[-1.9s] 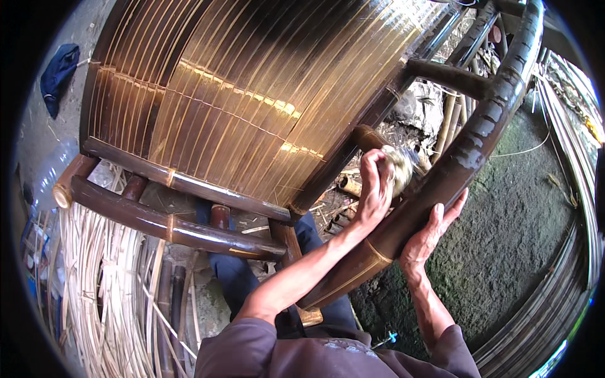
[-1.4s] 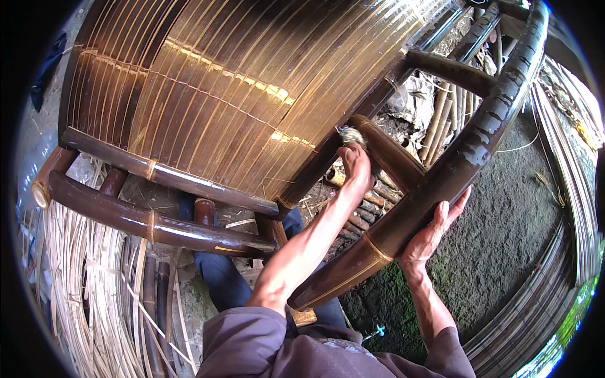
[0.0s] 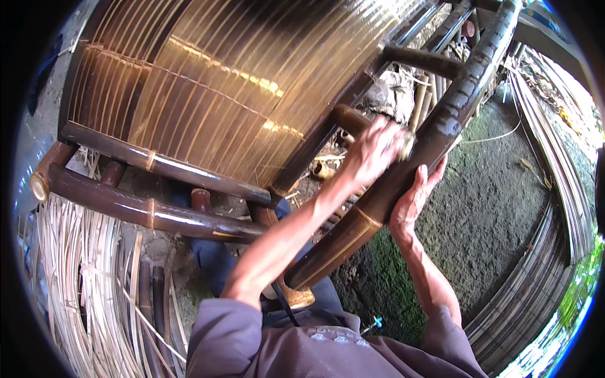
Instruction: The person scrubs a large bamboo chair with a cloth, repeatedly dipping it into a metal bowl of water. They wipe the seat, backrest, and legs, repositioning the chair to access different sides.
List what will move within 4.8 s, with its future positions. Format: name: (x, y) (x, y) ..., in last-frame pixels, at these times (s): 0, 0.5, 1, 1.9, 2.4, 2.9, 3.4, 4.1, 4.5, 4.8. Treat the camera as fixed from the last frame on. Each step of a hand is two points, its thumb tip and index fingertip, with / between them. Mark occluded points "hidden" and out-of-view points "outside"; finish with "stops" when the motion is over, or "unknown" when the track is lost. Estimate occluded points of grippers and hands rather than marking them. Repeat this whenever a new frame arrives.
pale cloth with steel scourer: (404, 144) (381, 169) (354, 105) (494, 60) (481, 58) (459, 60) (436, 64) (425, 124) (437, 240) (412, 232)
left hand: (395, 143)/(396, 135) (379, 166)/(378, 169) (350, 101)/(348, 101) (489, 56)/(500, 36) (476, 55)/(490, 50) (460, 53)/(474, 54) (436, 60)/(450, 55) (427, 121)/(451, 106) (450, 278)/(460, 241) (410, 248)/(406, 223)
right hand: (424, 171)/(446, 159) (428, 169)/(446, 157) (427, 171)/(442, 158) (406, 174)/(414, 156) (395, 165)/(409, 145) (388, 157)/(407, 141) (346, 233)/(345, 224) (346, 233)/(343, 220) (431, 246)/(424, 216) (421, 238)/(414, 214)

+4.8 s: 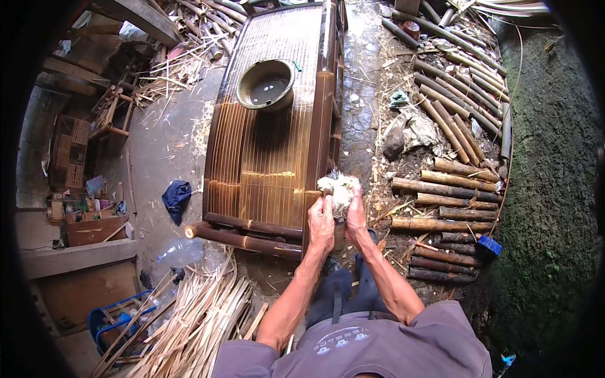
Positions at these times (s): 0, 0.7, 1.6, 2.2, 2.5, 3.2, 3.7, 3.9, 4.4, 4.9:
pale cloth with steel scourer: (338, 189) (330, 133) (325, 161) (335, 146) (338, 90) (332, 100) (332, 123) (332, 119) (328, 102) (333, 118)
left hand: (335, 198)/(332, 187) (320, 188)/(295, 170) (324, 194)/(295, 180) (325, 144)/(293, 128) (326, 132)/(302, 116) (328, 136)/(303, 117) (327, 134)/(302, 119) (326, 135)/(304, 119) (325, 130)/(305, 116) (324, 128)/(303, 120)
right hand: (349, 189)/(342, 180) (329, 141)/(329, 135) (332, 165)/(325, 158) (333, 150)/(337, 145) (339, 93)/(341, 90) (332, 106)/(330, 103) (337, 114)/(333, 118) (338, 113)/(336, 115) (327, 103)/(325, 103) (333, 112)/(331, 115)

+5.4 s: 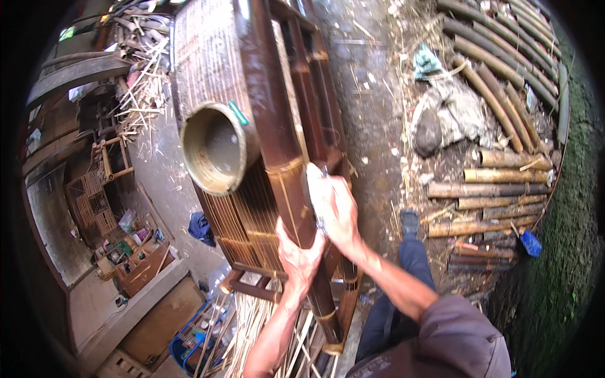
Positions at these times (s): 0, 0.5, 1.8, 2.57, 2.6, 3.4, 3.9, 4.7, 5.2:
pale cloth with steel scourer: (317, 189) (271, 222) (273, 119) (243, 133) (246, 133) (302, 192) (324, 306) (285, 132) (311, 193)
left hand: (320, 232)/(282, 216) (336, 228)/(301, 206) (342, 218)/(302, 202) (302, 211)/(306, 218) (303, 213)/(307, 220) (347, 240)/(310, 232) (382, 237)/(362, 215) (294, 219)/(336, 221) (324, 240)/(349, 237)
right hand: (317, 196)/(317, 195) (270, 215)/(274, 213) (258, 83)/(246, 114) (246, 132)/(240, 132) (252, 131)/(244, 132) (313, 168)/(298, 207) (325, 307)/(315, 311) (285, 134)/(290, 131) (305, 200)/(313, 208)

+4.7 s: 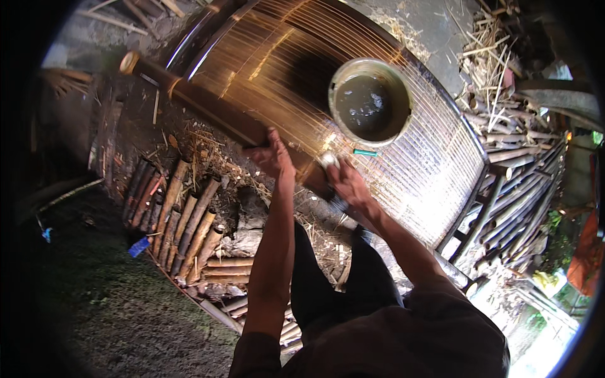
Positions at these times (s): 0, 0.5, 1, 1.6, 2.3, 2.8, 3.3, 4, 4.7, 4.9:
pale cloth with steel scourer: (330, 166) (282, 152) (276, 144) (346, 215) (321, 185) (370, 205) (338, 193) (321, 175) (337, 194) (348, 199)
left hand: (274, 125)/(250, 144) (244, 138)/(233, 150) (254, 135)/(240, 145) (251, 138)/(237, 150) (248, 133)/(238, 141) (247, 138)/(241, 147) (250, 132)/(246, 140) (254, 136)/(251, 126) (238, 135)/(235, 138) (253, 133)/(250, 130)
right hand: (328, 169)/(328, 166) (281, 149)/(271, 142) (280, 143)/(275, 146) (351, 220)/(343, 212) (340, 198)/(329, 176) (361, 204)/(356, 193) (347, 205)/(341, 196) (348, 167)/(333, 162) (353, 190)/(340, 181) (366, 195)/(354, 187)

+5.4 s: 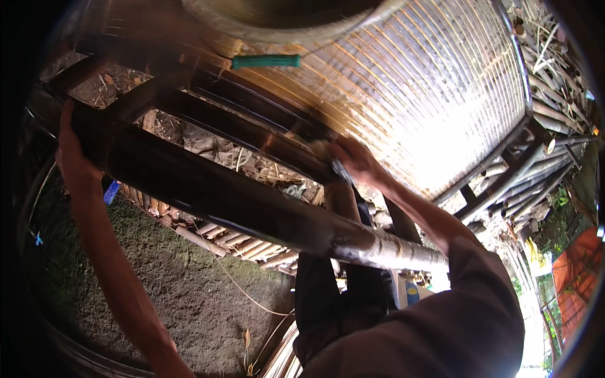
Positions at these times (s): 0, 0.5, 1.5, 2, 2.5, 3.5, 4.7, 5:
pale cloth with steel scourer: (327, 156) (336, 202) (228, 211) (310, 228) (227, 202) (407, 229) (221, 146) (351, 162)
left hand: (66, 112)/(78, 98) (75, 106)/(87, 106) (87, 94)/(93, 119) (91, 86)/(88, 121) (93, 84)/(93, 111) (93, 70)/(105, 75) (142, 102)/(144, 126) (133, 125)/(135, 135)
right hand: (329, 147)/(331, 151) (334, 199)/(322, 190) (249, 238)/(249, 181) (311, 256)/(307, 232) (238, 214)/(213, 193) (406, 230)/(418, 221) (224, 161)/(249, 127) (337, 168)/(344, 148)

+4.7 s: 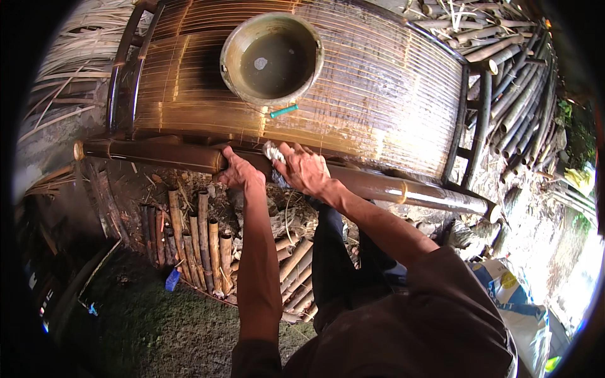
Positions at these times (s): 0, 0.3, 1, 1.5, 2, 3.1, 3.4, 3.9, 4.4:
pale cloth with steel scourer: (275, 159) (351, 156) (272, 171) (197, 147) (201, 146) (238, 157) (227, 152) (211, 145) (306, 169)
left hand: (225, 146)/(221, 169) (222, 156)/(217, 172) (216, 168)/(217, 183) (212, 171)/(218, 176) (211, 171)/(218, 176) (213, 187)/(219, 192) (230, 183)/(229, 189) (225, 179)/(229, 183) (215, 178)/(221, 180)
right hand: (279, 163)/(287, 148) (344, 163)/(344, 152) (281, 170)/(270, 157) (209, 142)/(200, 144) (211, 154)/(207, 142) (236, 160)/(233, 161) (223, 146)/(220, 159) (216, 146)/(218, 149) (326, 157)/(310, 160)

